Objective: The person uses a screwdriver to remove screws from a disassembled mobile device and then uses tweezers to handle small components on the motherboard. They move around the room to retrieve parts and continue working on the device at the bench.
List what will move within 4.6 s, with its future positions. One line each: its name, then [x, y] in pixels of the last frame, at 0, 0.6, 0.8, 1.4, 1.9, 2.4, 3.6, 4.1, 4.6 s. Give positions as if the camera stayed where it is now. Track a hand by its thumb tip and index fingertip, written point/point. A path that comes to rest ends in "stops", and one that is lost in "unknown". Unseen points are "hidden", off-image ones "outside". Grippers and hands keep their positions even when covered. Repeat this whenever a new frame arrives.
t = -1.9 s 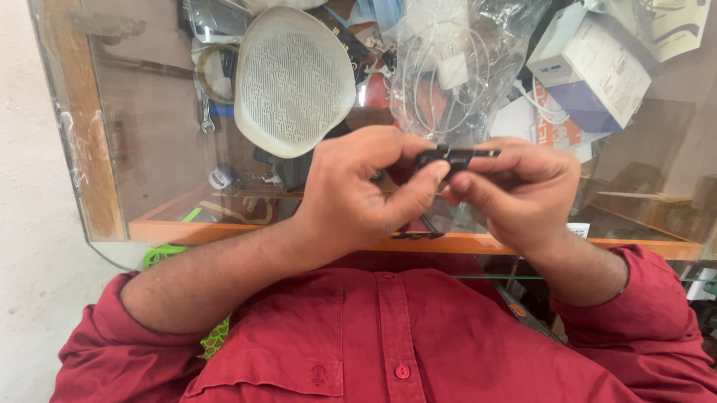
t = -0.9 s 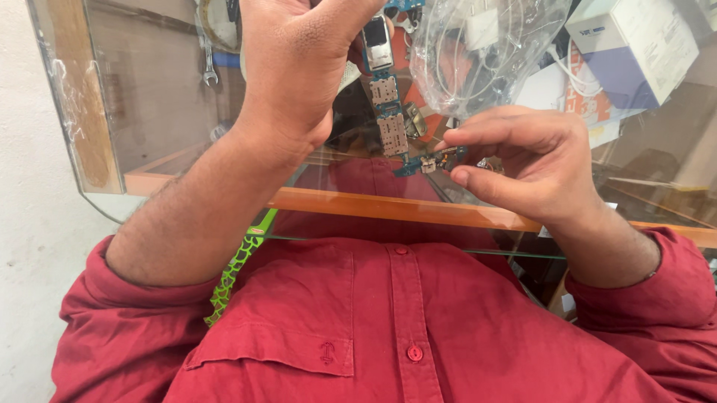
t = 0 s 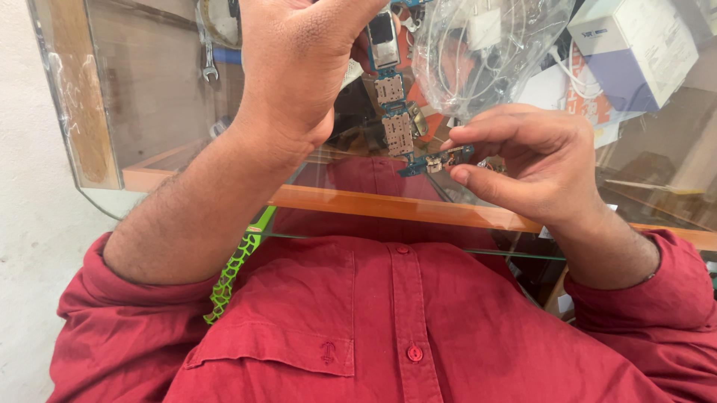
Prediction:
blue phone motherboard: [389, 81] [390, 83] [391, 83] [403, 119] [396, 122] [391, 118] [109, 370] outside outside
left hand: outside/[368, 17] outside/[375, 15] outside/[376, 13] [373, 23]/[377, 43] [362, 37]/[369, 42] [365, 28]/[365, 41] [116, 382]/[107, 358] outside outside
right hand: [462, 173]/[459, 133] [462, 175]/[459, 135] [459, 172]/[457, 130] [455, 223]/[461, 184] [464, 222]/[460, 185] [457, 218]/[454, 184] [303, 267]/[271, 260] [188, 380]/[178, 385] outside

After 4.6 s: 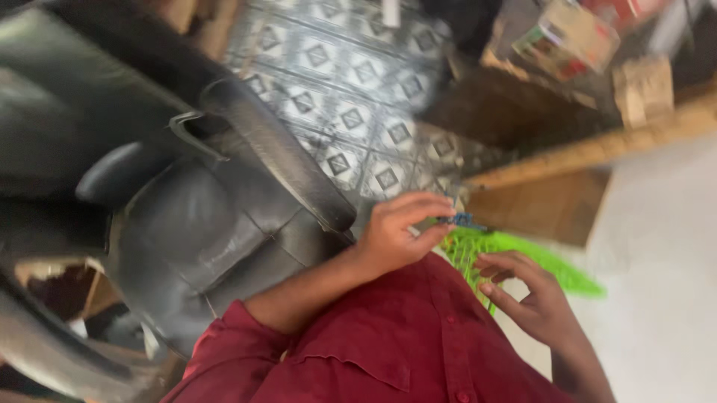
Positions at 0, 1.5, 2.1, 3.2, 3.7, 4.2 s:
blue phone motherboard: [457, 217] [301, 191] [350, 128] outside outside outside
left hand: [448, 226]/[449, 211] [310, 223]/[302, 216] [347, 148]/[342, 136] outside outside outside
right hand: [480, 286]/[478, 258] [335, 175]/[311, 168] [383, 116]/[364, 108] outside outside outside

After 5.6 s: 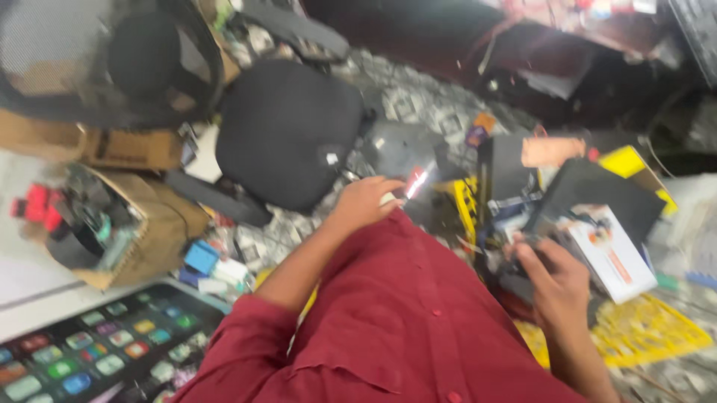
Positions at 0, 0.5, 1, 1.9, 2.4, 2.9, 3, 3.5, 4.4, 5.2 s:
blue phone motherboard: [518, 244] [458, 77] [447, 71] [379, 100] [429, 107] [392, 11] outside outside outside outside
black mesh-back office chair: [286, 134] [304, 49] [286, 3] outside stops
left hand: [407, 194]/[408, 176] [372, 25]/[364, 26] [355, 48]/[355, 46] [343, 66]/[354, 64] [385, 80]/[389, 76] outside outside outside outside outside
right hand: [518, 247]/[512, 237] [451, 81]/[450, 79] [438, 68]/[440, 65] [375, 94]/[381, 92] [421, 104]/[427, 103] [381, 16]/[386, 11] [370, 4]/[378, 0] outside outside [429, 6]/outside

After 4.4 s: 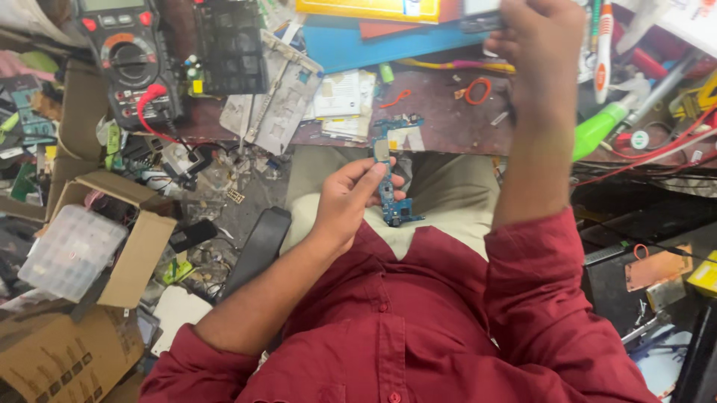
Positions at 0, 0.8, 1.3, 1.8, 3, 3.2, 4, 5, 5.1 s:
blue phone motherboard: [384, 170] [394, 191] [395, 197] [397, 199] [408, 191] [398, 184] [353, 136] [382, 55] [385, 46]
opened black phone with white battery: [482, 13] [443, 140] [445, 133] [433, 128] [433, 128] [433, 128] [435, 128] [464, 130] [461, 138]
left hand: [383, 163]/[397, 157] [392, 209]/[408, 202] [399, 228]/[423, 217] [404, 234]/[420, 221] [407, 205]/[396, 197] [391, 196]/[381, 199] [348, 137]/[346, 147] [389, 39]/[370, 29] [403, 74]/[386, 51]
right hand: outside [467, 171]/[472, 150] [484, 167]/[490, 150] [484, 215]/[485, 203] [406, 229]/[418, 205] [402, 226]/[413, 195] [425, 171]/[462, 115] [437, 178]/[512, 134] [432, 190]/[511, 142]

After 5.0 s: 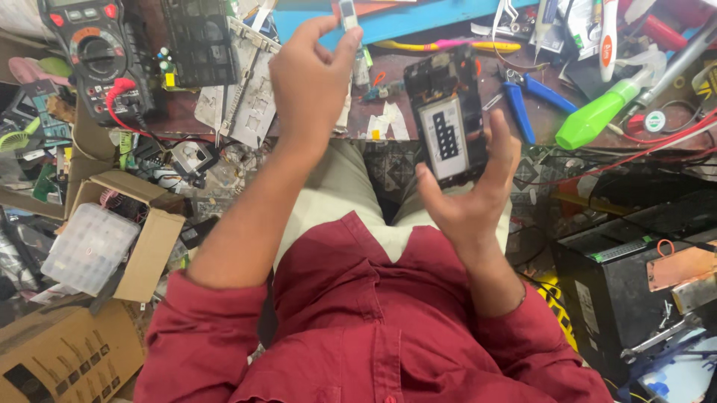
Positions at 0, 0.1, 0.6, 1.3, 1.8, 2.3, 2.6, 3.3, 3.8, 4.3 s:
blue phone motherboard: [354, 39] [350, 28] [368, 93] stops
opened black phone with white battery: [448, 118] [444, 126] [407, 189] [420, 188] [422, 196] [402, 241] [396, 242] [377, 202] [387, 185] [378, 172]
left hand: [363, 21]/[344, 13] [375, 58]/[358, 34] [412, 192]/[406, 157] [422, 221]/[410, 175] [427, 229]/[418, 179] [413, 220]/[419, 194] [412, 214]/[418, 198] [371, 171]/[378, 165] [387, 173]/[389, 157] [372, 151]/[372, 138]
right hand: [426, 170]/[500, 119] [419, 184]/[499, 128] [423, 240]/[482, 194] [436, 193]/[447, 186] [423, 198]/[456, 194] [425, 205]/[458, 212] [423, 208]/[459, 215] [441, 212]/[484, 200] [429, 196]/[499, 180] [470, 152]/[463, 153]

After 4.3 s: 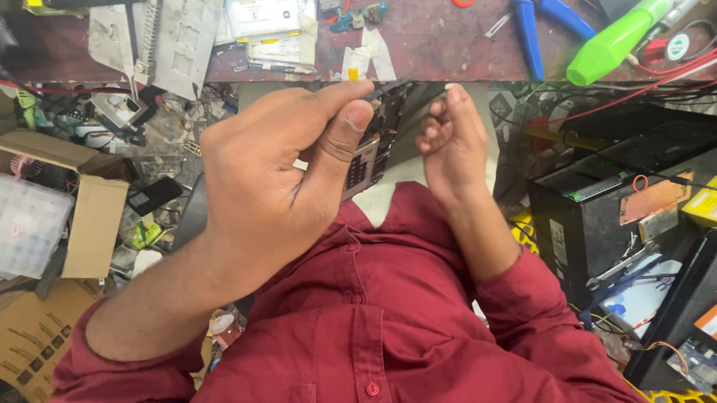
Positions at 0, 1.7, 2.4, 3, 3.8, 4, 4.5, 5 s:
opened black phone with white battery: [374, 140] [386, 173] [329, 164] [352, 181] [295, 133] [281, 154] [371, 127] [368, 147]
long metal tweezers: hidden outside outside [474, 140] [441, 145] [451, 156] [539, 150] [539, 165]
left hand: [363, 108]/[359, 88] [358, 102]/[379, 93] [339, 139]/[345, 138] [361, 163]/[369, 151] [280, 103]/[286, 87] [275, 107]/[281, 85] [395, 126]/[398, 92] [393, 134]/[394, 101]
right hand: [459, 93]/[450, 94] outside [464, 31]/outside [441, 165]/[461, 129] [407, 160]/[448, 138] [417, 164]/[471, 145] [508, 150]/[570, 137] [501, 165]/[558, 152]

